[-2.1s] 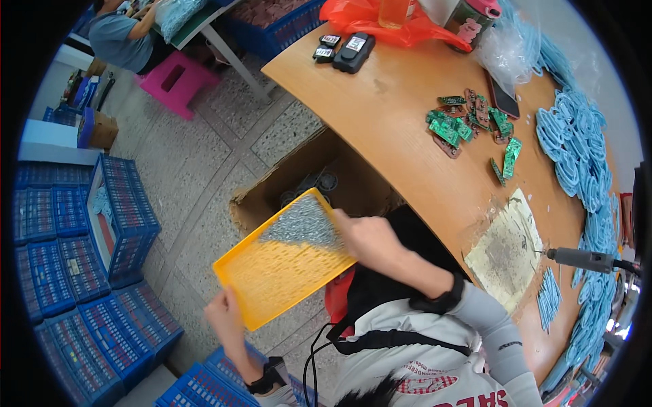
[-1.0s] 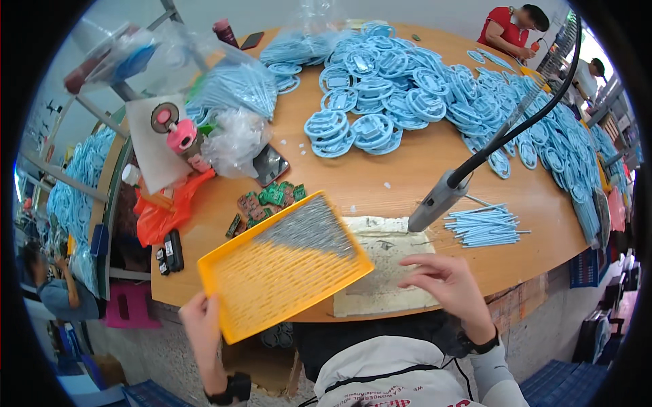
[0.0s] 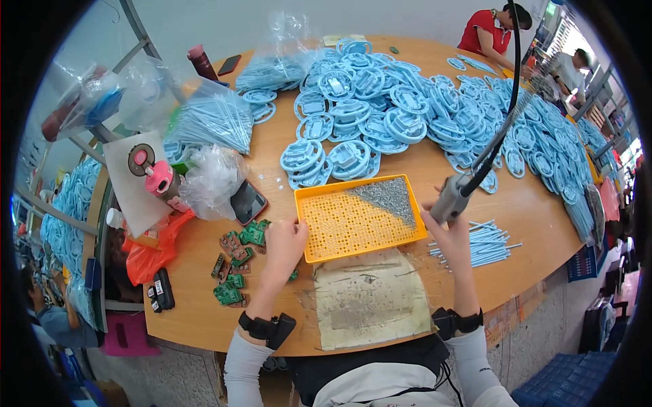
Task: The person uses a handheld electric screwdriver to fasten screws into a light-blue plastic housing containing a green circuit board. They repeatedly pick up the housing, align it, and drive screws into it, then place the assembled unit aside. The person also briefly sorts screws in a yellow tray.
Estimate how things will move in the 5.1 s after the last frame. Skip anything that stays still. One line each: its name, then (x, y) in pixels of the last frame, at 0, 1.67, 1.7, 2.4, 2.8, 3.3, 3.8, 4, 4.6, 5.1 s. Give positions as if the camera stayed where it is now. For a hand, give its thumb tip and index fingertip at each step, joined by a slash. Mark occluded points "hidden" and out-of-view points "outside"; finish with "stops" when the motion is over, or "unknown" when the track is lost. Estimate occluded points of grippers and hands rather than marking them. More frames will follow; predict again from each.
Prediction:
light-blue round housing base: (302, 156) (361, 310) stops
thin light-blue plastic rod: hidden (465, 272) (463, 272) (416, 304) (410, 303) (412, 300) (411, 293) stops
green and brown circuit board: (291, 275) (291, 275) (291, 275) (291, 275) (291, 275) (291, 275) (291, 275) (278, 287) (285, 279) (353, 311)
left hand: (303, 220)/(298, 227) (355, 319)/(363, 288) (357, 322)/(360, 287) (371, 331)/(340, 288) (373, 328)/(347, 287) (375, 327)/(348, 286) (275, 286)/(275, 274) (269, 283)/(274, 274) (280, 283)/(276, 276) (349, 317)/(351, 310)
right hand: (422, 217)/(438, 191) (469, 272)/(471, 268) (470, 271)/(471, 269) (407, 315)/(392, 304) (399, 315)/(378, 304) (396, 316)/(372, 309) (396, 306)/(375, 305) stops

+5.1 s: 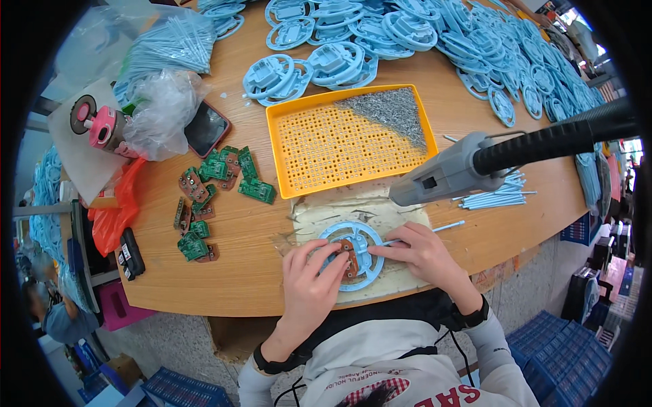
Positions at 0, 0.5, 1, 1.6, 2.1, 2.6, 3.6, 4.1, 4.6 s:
gray electric screwdriver: (446, 173) (446, 173) (446, 173) (446, 173) (496, 175) (457, 140) (450, 197) (411, 269) (394, 273)
light-blue round housing base: (350, 255) (351, 255) (359, 246) (363, 246) (363, 250) (362, 254) (362, 250) stops
thin light-blue plastic rod: (420, 234) (420, 234) (422, 218) (412, 222) (408, 227) (410, 228) (414, 219) stops
green and brown circuit board: (346, 258) (348, 253) (357, 245) (362, 246) (360, 253) (360, 256) (361, 253) stops
left hand: (342, 266)/(344, 257) (349, 269)/(350, 256) (361, 266)/(358, 245) (366, 267)/(363, 246) (364, 273)/(362, 252) (362, 275)/(358, 256) (362, 270)/(360, 250) (365, 267)/(362, 246) (368, 270)/(365, 248)
right hand: (397, 251)/(371, 248) (396, 250)/(372, 248) (408, 238)/(381, 236) (436, 202)/(466, 149) (533, 219)/(492, 160) (472, 189)/(449, 144) (498, 278)/(471, 197) (409, 340)/(396, 261) (387, 341)/(377, 267)

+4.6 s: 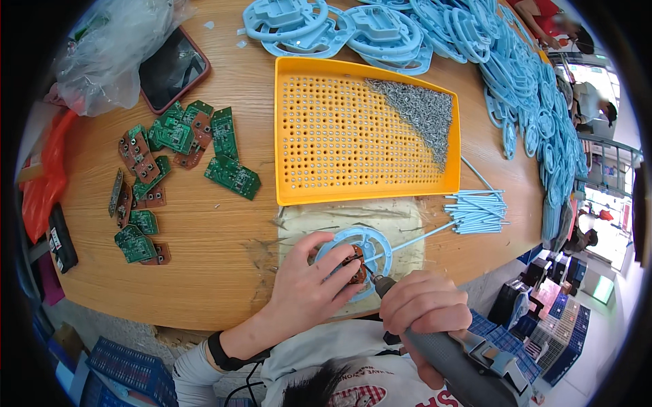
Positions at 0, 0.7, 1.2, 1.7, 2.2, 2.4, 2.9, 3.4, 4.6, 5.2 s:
gray electric screwdriver: (453, 351) (539, 233) (531, 221) (522, 326) (462, 357) (454, 359) (442, 363) (428, 368) (540, 226) (540, 229)
thin light-blue plastic rod: (416, 239) (412, 243) (408, 243) (417, 225) (417, 223) (416, 222) (417, 222) (416, 222) stops
left hand: (353, 286)/(359, 266) (348, 290)/(352, 271) (347, 290)/(351, 269) (330, 296)/(347, 275) unknown
right hand: (416, 395)/(414, 326) (528, 276)/(511, 196) (517, 239)/(488, 178) (518, 376)/(502, 317) (439, 401)/(429, 342) (432, 400)/(422, 344) (426, 362)/(405, 345) (401, 398)/(400, 346) (531, 245)/(508, 182) (523, 265)/(509, 185)

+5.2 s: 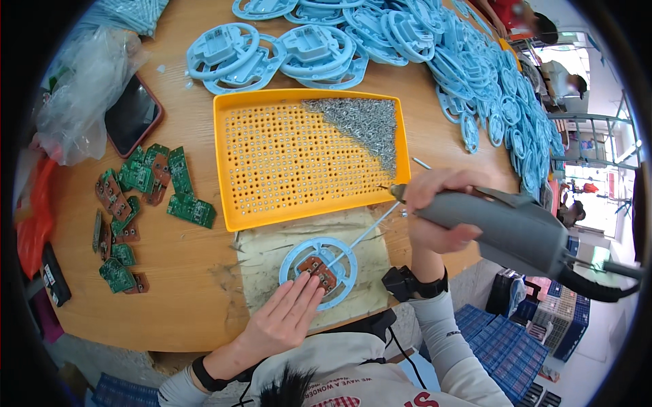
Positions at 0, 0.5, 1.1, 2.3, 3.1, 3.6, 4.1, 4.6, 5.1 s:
gray electric screwdriver: (484, 222) (437, 362) (423, 360) (486, 220) (485, 287) (407, 353) (430, 374) (454, 351) (423, 341)
left hand: (309, 310)/(317, 290) (315, 310)/(319, 288) (311, 308)/(316, 286) (308, 310)/(314, 291) (305, 310)/(314, 288) (310, 309)/(315, 287) (314, 306)/(311, 293) (324, 322)/(325, 304) (302, 312)/(318, 291)
right hand: (475, 261)/(454, 181) (421, 403)/(403, 342) (401, 402)/(387, 342) (485, 237)/(457, 178) (495, 348)/(479, 256) (381, 404)/(367, 330) (405, 387)/(396, 367) (468, 406)/(426, 353) (407, 396)/(372, 319)

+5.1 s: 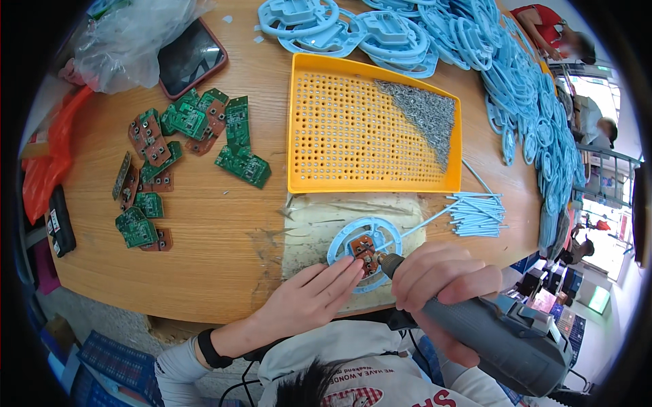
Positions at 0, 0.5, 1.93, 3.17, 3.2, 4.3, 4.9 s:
gray electric screwdriver: (479, 326) (465, 331) (501, 234) stops
light-blue round housing base: (366, 253) (367, 254) (337, 271) (319, 271) (321, 270) (335, 276) (329, 277)
thin light-blue plastic rod: (420, 225) (419, 226) (410, 257) (414, 256) (415, 255) (415, 259) (411, 254)
green and brown circuit board: (365, 255) (366, 256) (335, 272) hidden hidden hidden hidden
light-blue round housing cover: hidden hidden hidden (358, 310) (357, 309) (338, 279) (331, 277)
left hand: (335, 292)/(357, 272) (342, 293)/(357, 268) (314, 311)/(326, 294) (347, 333)/(348, 316) (344, 334)/(346, 317) (308, 293)/(303, 258) (321, 287)/(312, 245)
right hand: (457, 382)/(442, 298) (431, 382)/(422, 298) (490, 144)/(501, 133) (345, 334)/(367, 287) (344, 334)/(362, 288) (339, 303)/(330, 268) (319, 309)/(319, 254)

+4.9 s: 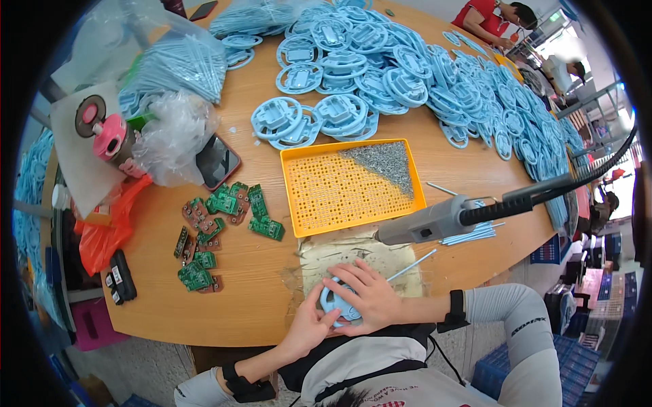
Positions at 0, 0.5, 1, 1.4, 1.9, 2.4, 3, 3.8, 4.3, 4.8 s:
gray electric screwdriver: (428, 224) (428, 224) (428, 224) (428, 224) (428, 224) (432, 246) (452, 189) (439, 202) (445, 261) (437, 267)
light-blue round housing base: (344, 302) (350, 312) (378, 344) (384, 341) (369, 297) (355, 290) (367, 276) stops
thin light-blue plastic rod: (404, 270) (414, 270) (481, 288) (472, 284) (418, 260) (409, 258) (401, 256) (399, 258) (409, 249) (410, 246)
light-blue round housing cover: (344, 300) (350, 310) (380, 350) (386, 345) (371, 300) (355, 292) (367, 278) stops
left hand: (338, 310)/(327, 281) (342, 325)/(332, 299) (388, 371)/(371, 321) (386, 349)/(383, 322) (372, 303)/(378, 286) (362, 322)/(381, 303) (365, 306)/(381, 284) stops
right hand: (339, 326)/(328, 280) (397, 319)/(401, 292) (395, 328)/(382, 319) (405, 329)/(393, 317) (394, 289)/(384, 272) (381, 259)/(403, 214) (454, 214)/(431, 179) (410, 226)/(418, 190) (448, 310)/(427, 251) (434, 320)/(409, 264)

